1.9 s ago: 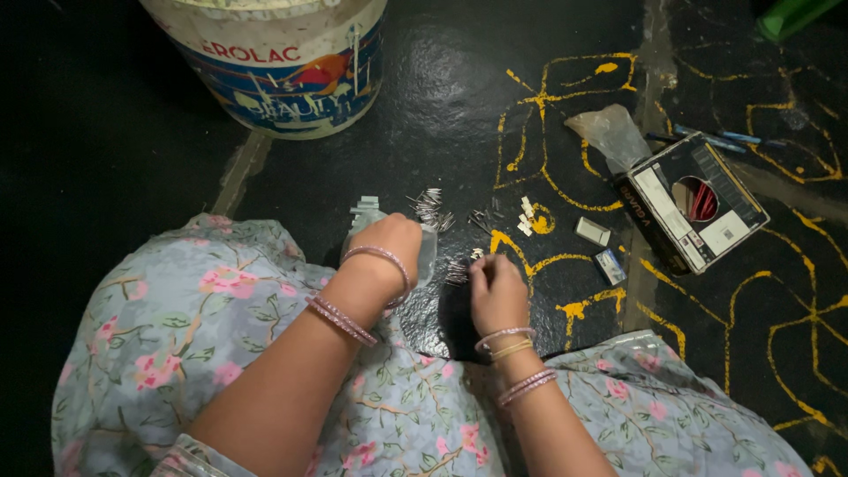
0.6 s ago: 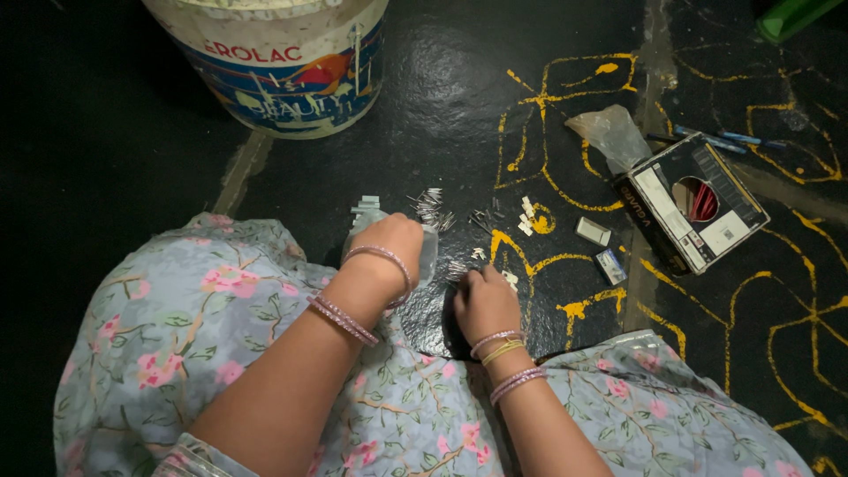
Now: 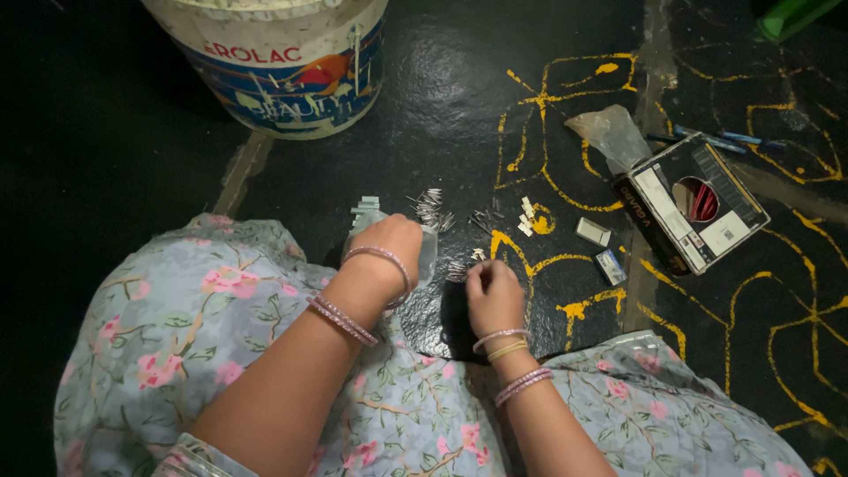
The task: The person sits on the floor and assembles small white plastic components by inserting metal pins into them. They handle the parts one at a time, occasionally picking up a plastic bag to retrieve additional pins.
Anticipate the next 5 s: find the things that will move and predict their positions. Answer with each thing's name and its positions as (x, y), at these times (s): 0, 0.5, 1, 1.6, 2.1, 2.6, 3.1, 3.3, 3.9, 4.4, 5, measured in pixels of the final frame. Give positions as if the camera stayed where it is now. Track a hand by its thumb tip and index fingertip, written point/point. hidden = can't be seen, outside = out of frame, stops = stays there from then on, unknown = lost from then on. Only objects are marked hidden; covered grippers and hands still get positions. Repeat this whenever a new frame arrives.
right hand: (472, 270)/(478, 272) (471, 265)/(475, 261) (464, 287)/(465, 282) (464, 283)/(466, 280) (460, 282)/(468, 278) (465, 266)/(471, 263) (476, 268)/(480, 264) (469, 283)/(473, 277) (467, 280)/(474, 277) (471, 279)/(475, 278) (474, 267)/(479, 263)

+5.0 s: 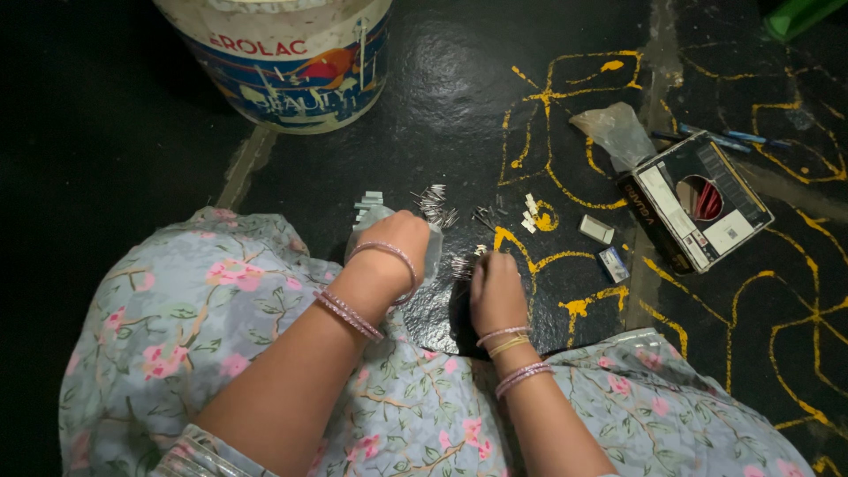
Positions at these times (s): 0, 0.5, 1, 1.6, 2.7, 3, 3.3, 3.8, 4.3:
left hand: (402, 272)/(410, 248) (418, 281)/(412, 247) (405, 270)/(410, 246) stops
right hand: (478, 266)/(483, 263) (439, 273)/(440, 263) (479, 282)/(476, 277) (475, 283)/(471, 280) (493, 269)/(490, 261) (477, 280)/(471, 265) (470, 282)/(468, 266) (460, 281)/(461, 277) (461, 280)/(463, 273)

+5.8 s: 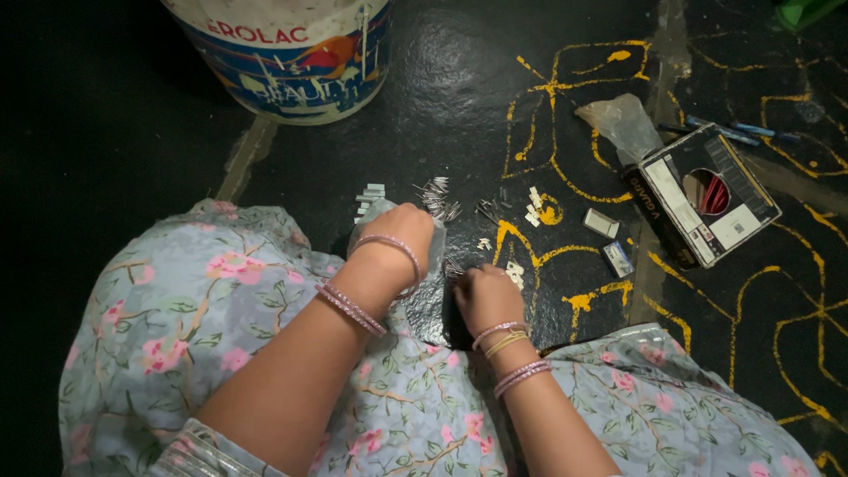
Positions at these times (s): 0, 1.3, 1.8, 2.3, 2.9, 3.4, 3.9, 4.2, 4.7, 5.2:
left hand: (410, 261)/(416, 238) (405, 255)/(410, 231) (406, 241)/(411, 220) (407, 246)/(410, 223) (406, 246)/(411, 226) (416, 248)/(418, 228) (407, 264)/(415, 233) stops
right hand: (458, 290)/(467, 287) (463, 270)/(460, 256) (446, 286)/(436, 274) (454, 279)/(459, 267) (454, 285)/(459, 278) (469, 254)/(473, 255) (480, 249)/(481, 242) (462, 270)/(463, 259) (460, 274)/(463, 266) (466, 268)/(463, 266)

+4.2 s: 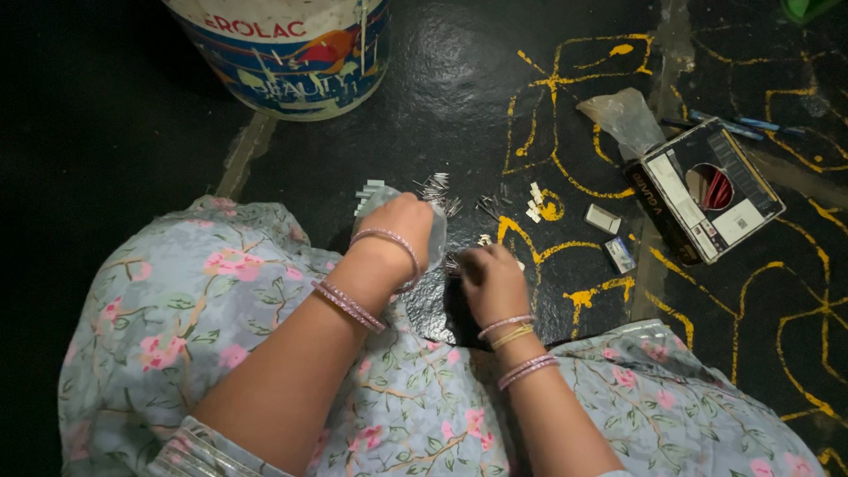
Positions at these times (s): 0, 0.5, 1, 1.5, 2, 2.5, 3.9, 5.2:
right hand: (463, 268)/(465, 257) (462, 272)/(465, 265) (468, 266)/(465, 264) (471, 263)/(467, 261) (471, 262)/(473, 259) (452, 254)/(452, 247) (472, 264)/(476, 260) (471, 274)/(476, 265)

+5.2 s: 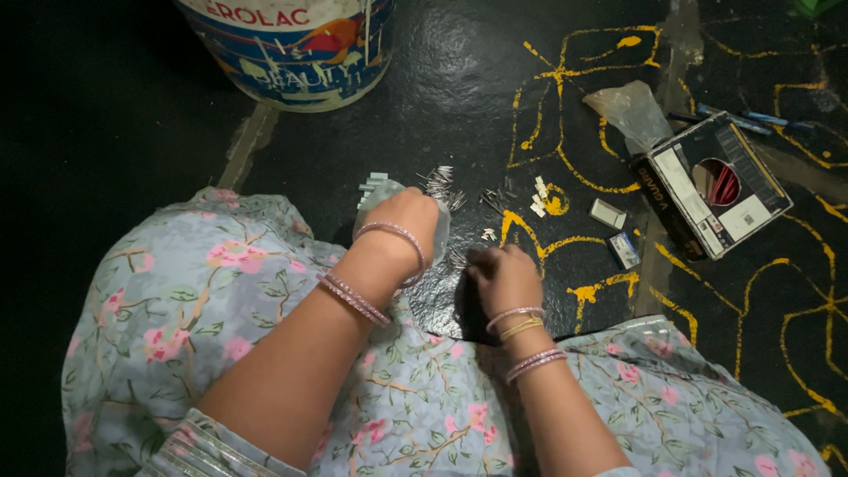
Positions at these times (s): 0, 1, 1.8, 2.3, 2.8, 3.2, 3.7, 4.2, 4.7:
left hand: (417, 245)/(420, 222) (417, 246)/(422, 220) (424, 265)/(419, 221) (416, 249)/(421, 221) stops
right hand: (473, 271)/(478, 262) (469, 262)/(477, 260) (440, 258)/(441, 250) (470, 265)/(474, 256) (469, 262)/(473, 257) (466, 265)/(470, 257) (468, 259)/(471, 256) (481, 255)/(484, 254) (479, 235)/(480, 236)

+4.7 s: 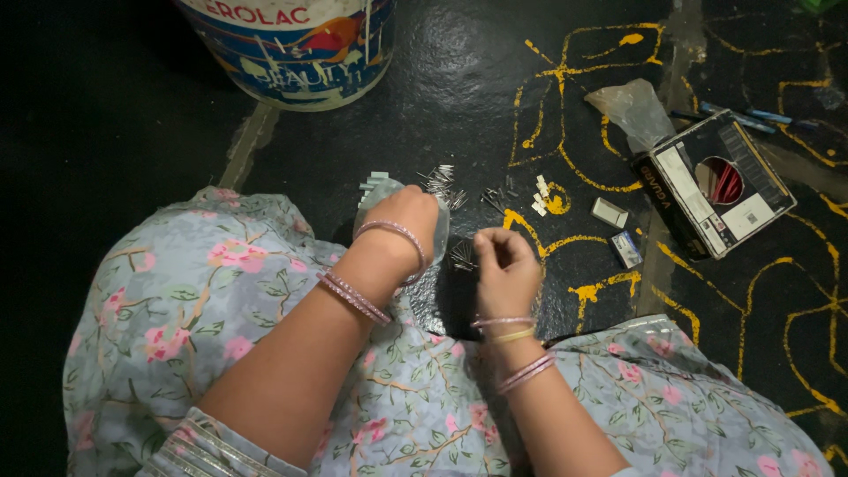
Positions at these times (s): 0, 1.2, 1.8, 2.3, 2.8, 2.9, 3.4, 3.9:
right hand: (480, 235)/(481, 236) (468, 265)/(472, 264) (479, 257)/(480, 254) (450, 249)/(452, 237) (478, 278)/(478, 270) (478, 278)/(471, 277) (481, 272)/(474, 266) (470, 238)/(470, 230)

